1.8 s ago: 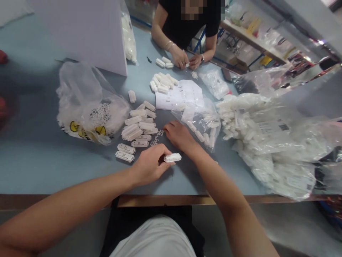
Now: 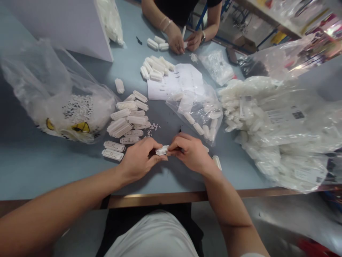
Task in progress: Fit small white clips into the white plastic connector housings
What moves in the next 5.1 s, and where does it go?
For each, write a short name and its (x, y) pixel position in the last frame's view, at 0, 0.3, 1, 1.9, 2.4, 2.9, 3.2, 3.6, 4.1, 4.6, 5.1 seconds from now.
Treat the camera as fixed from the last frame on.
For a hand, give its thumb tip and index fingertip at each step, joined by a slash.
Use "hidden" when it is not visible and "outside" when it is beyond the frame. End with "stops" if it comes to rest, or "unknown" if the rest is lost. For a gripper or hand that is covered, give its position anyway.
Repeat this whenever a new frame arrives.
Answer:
right hand: (171, 150)/(169, 152) (167, 157)/(165, 146) (166, 147)/(166, 142) (161, 126)/(160, 127) (175, 134)/(172, 131) (167, 147)/(166, 146) (167, 148)/(166, 149) (165, 152)/(167, 145) (163, 150)/(165, 145) (164, 126)/(160, 126) (161, 124)/(159, 125)

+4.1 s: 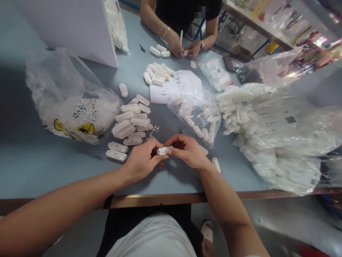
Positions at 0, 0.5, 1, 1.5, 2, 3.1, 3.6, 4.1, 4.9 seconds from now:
right hand: (166, 151)/(167, 146) (166, 128)/(162, 128) (163, 126)/(161, 127) (177, 141)/(173, 140) (170, 146)/(165, 148) (164, 152)/(163, 145) (159, 129)/(157, 130) (167, 128)/(163, 127) (172, 148)/(168, 150)

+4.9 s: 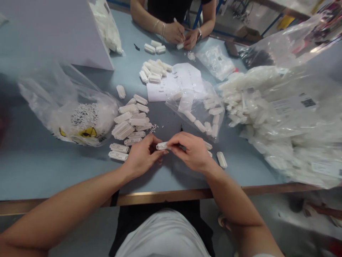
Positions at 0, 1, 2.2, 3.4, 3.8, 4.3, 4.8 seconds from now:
white plastic connector housing: (163, 146) (167, 150) (165, 147) (166, 150) (168, 148) (166, 146) (170, 154)
left hand: (168, 150)/(160, 147) (165, 153)/(162, 152) (169, 152)/(161, 147) (165, 152)/(162, 152) (167, 150)/(162, 150) (169, 151)/(161, 148) (171, 157)/(165, 154)
right hand: (171, 145)/(166, 147) (167, 151)/(167, 148) (173, 143)/(170, 145) (164, 150)/(164, 147) (163, 151)/(163, 143) (165, 146)/(164, 140) (171, 134)/(168, 133)

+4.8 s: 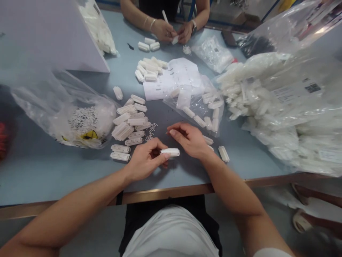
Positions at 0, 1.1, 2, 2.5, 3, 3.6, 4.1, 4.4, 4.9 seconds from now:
white plastic connector housing: (170, 152) (164, 142) (163, 139) (165, 142) (169, 152) (163, 142) stops
left hand: (171, 155)/(166, 152) (166, 143)/(160, 142) (167, 142)/(159, 141) (168, 148)/(162, 144) (171, 158)/(164, 154) (166, 145)/(159, 144) (163, 140)/(156, 141) (165, 141)/(158, 141) (166, 146)/(159, 143)
right hand: (170, 132)/(167, 131) (179, 129)/(177, 128) (174, 140)/(167, 141) (170, 143)/(170, 135) (159, 122)/(155, 124) (174, 126)/(174, 124) (174, 135)/(172, 134) (171, 138)/(168, 139) (172, 139)/(171, 141)

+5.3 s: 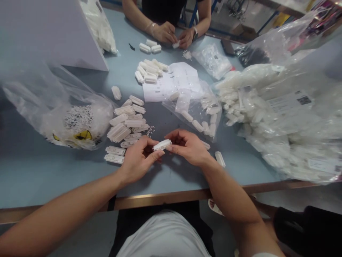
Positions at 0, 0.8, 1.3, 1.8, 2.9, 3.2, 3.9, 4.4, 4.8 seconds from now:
white plastic connector housing: (162, 145) (167, 154) (164, 151) (163, 151) stops
black pen-like tool: (178, 131) (177, 134) (189, 133) (175, 144) (174, 146) (174, 146) (171, 147) stops
left hand: (164, 151)/(159, 147) (166, 157)/(164, 153) (163, 155)/(160, 149) (163, 155)/(158, 149) stops
right hand: (166, 148)/(167, 139) (180, 138)/(179, 137) (182, 136)/(180, 128) (168, 147)/(164, 148) (166, 148)/(164, 150) (166, 147)/(164, 148) (164, 149)/(162, 150) stops

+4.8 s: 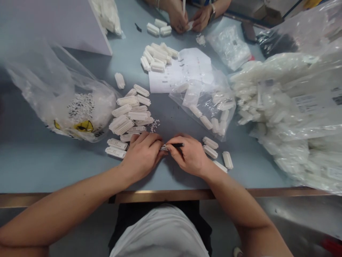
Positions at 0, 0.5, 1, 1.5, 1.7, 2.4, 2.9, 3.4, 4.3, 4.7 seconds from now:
black pen-like tool: (176, 145) (179, 143) (176, 145) (176, 145) (173, 147) (176, 145) (174, 146) (186, 139) (183, 141) (183, 141)
right hand: (167, 145)/(165, 147) (170, 145)/(167, 146) (168, 146)/(166, 148) (168, 146)/(165, 148) (167, 148)/(164, 149) (167, 146)/(165, 147) (168, 146)/(165, 147) (176, 141)/(175, 142) (174, 144)/(173, 145) (174, 144)/(174, 145)

